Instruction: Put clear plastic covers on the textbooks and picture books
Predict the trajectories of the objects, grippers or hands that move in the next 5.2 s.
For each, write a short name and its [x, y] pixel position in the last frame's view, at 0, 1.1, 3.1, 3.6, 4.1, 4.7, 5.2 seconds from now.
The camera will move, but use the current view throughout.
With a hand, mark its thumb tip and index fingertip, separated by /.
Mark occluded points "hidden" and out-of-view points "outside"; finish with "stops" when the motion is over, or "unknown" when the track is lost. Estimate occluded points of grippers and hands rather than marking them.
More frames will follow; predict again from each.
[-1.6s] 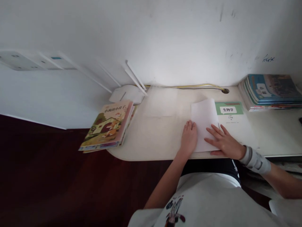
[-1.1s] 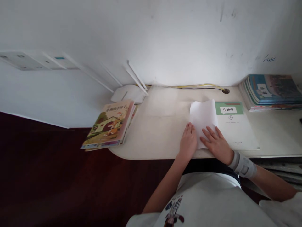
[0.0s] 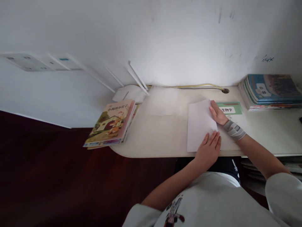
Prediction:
green biology textbook with monkeys: [219, 125] [216, 127] [226, 122] [233, 127] [224, 135] [223, 136] [225, 138]
clear plastic book cover: [220, 126] [216, 128] [226, 123] [234, 126] [224, 133] [225, 130] [226, 135]
left hand: [218, 148]/[221, 139] [207, 146]/[210, 137] [213, 115]/[220, 114] [223, 104]/[218, 98] [197, 125]/[191, 130] [203, 112]/[204, 109] [204, 117]/[208, 117]
right hand: [210, 108]/[209, 100] [204, 117]/[204, 107] [209, 156]/[216, 130] [243, 140]/[251, 130] [242, 119]/[242, 122] [251, 113]/[246, 113] [221, 118]/[219, 120]

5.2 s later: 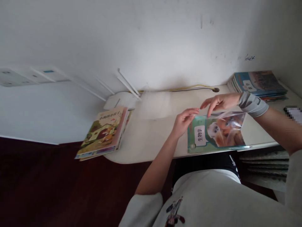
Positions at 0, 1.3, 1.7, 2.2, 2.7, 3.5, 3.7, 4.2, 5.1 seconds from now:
left hand: [195, 115]/[199, 114] [189, 122]/[189, 130] [190, 123]/[193, 129] [187, 124]/[192, 126] [210, 139]/[208, 128] [191, 108]/[191, 112] [192, 111]/[192, 114] [199, 114]/[200, 107] [190, 116]/[189, 118]
right hand: [211, 114]/[209, 116] [198, 115]/[195, 117] [199, 119]/[200, 123] [198, 107]/[199, 109] [215, 125]/[212, 116] [234, 106]/[234, 108] [232, 106]/[233, 107] [228, 109]/[223, 107] [235, 112]/[236, 113]

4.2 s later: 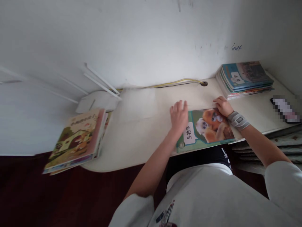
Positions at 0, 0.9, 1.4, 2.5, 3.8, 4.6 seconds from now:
green biology textbook with monkeys: [205, 129] [205, 127] [203, 126] [197, 123] stops
clear plastic book cover: [205, 128] [205, 127] [203, 126] [197, 123] stops
left hand: [187, 112]/[188, 103] [177, 114]/[176, 116] [173, 109]/[174, 110] [193, 116]/[187, 107] [169, 111]/[169, 108] [171, 109]/[171, 110]
right hand: [217, 103]/[212, 102] [224, 106]/[226, 107] [220, 103]/[219, 102] [188, 107]/[190, 103] [199, 109]/[196, 103] [211, 105]/[211, 108]

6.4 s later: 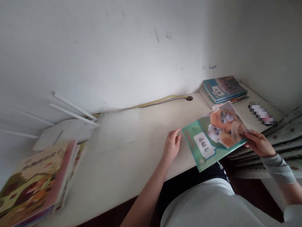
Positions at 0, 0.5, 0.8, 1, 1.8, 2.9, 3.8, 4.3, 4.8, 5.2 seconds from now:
green biology textbook with monkeys: [214, 134] [220, 107] [223, 94] [225, 87] stops
clear plastic book cover: [214, 134] [220, 107] [223, 94] [225, 87] stops
clear plastic book cover: [120, 131] [120, 131] [120, 131] [120, 131] [119, 129] [156, 120] [181, 143] [180, 137] stops
peach picture book with a house: [34, 183] [34, 183] [34, 183] [34, 183] [34, 183] [34, 183] [34, 183] [37, 189] [119, 157] [162, 140]
left hand: [179, 136]/[181, 131] [180, 135]/[182, 133] [180, 135]/[182, 134] [180, 135]/[183, 134] [138, 131]/[136, 126] [149, 136]/[138, 125] [151, 158]/[152, 148] [58, 187]/[43, 186] unknown

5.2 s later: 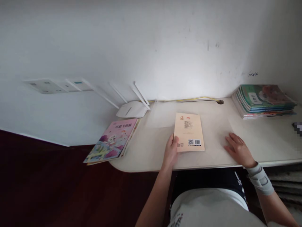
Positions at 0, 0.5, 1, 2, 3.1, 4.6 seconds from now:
clear plastic book cover: [208, 134] [208, 134] [209, 133] [215, 133] [219, 133] [215, 137]
peach picture book with a house: [189, 132] [189, 133] [188, 132] [198, 132] [200, 137] [197, 139]
left hand: [178, 136]/[180, 134] [178, 142]/[174, 138] [178, 143]/[175, 136] [218, 142]/[220, 137] [222, 147]/[223, 141] [218, 154]/[223, 148]
right hand: [226, 146]/[225, 138] [209, 150]/[208, 139] [203, 153]/[201, 142] [228, 142]/[227, 135] [226, 141]/[226, 133] [226, 125]/[223, 119]

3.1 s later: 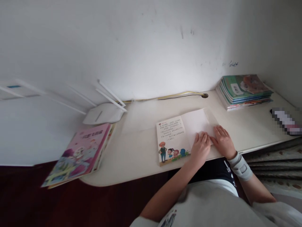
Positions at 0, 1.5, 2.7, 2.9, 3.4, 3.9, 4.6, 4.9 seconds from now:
clear plastic book cover: [205, 129] [202, 132] [201, 134] [202, 133] [203, 131] [206, 131] [207, 130] [208, 129]
peach picture book with a house: [184, 136] [182, 138] [179, 139] [180, 138] [181, 133] [183, 133] [184, 132] [185, 132]
left hand: [208, 142]/[209, 136] [204, 150]/[209, 143] [201, 150]/[203, 147] [201, 150]/[202, 149] [202, 148]/[207, 143] [204, 148]/[208, 141] [209, 147]/[211, 139] [212, 149]/[212, 136]
right hand: [212, 136]/[212, 127] [211, 119]/[208, 114] [207, 123]/[206, 115] [208, 122]/[206, 115] [209, 131]/[208, 123] [209, 159]/[211, 142] [212, 158]/[215, 141] [213, 159]/[216, 141]

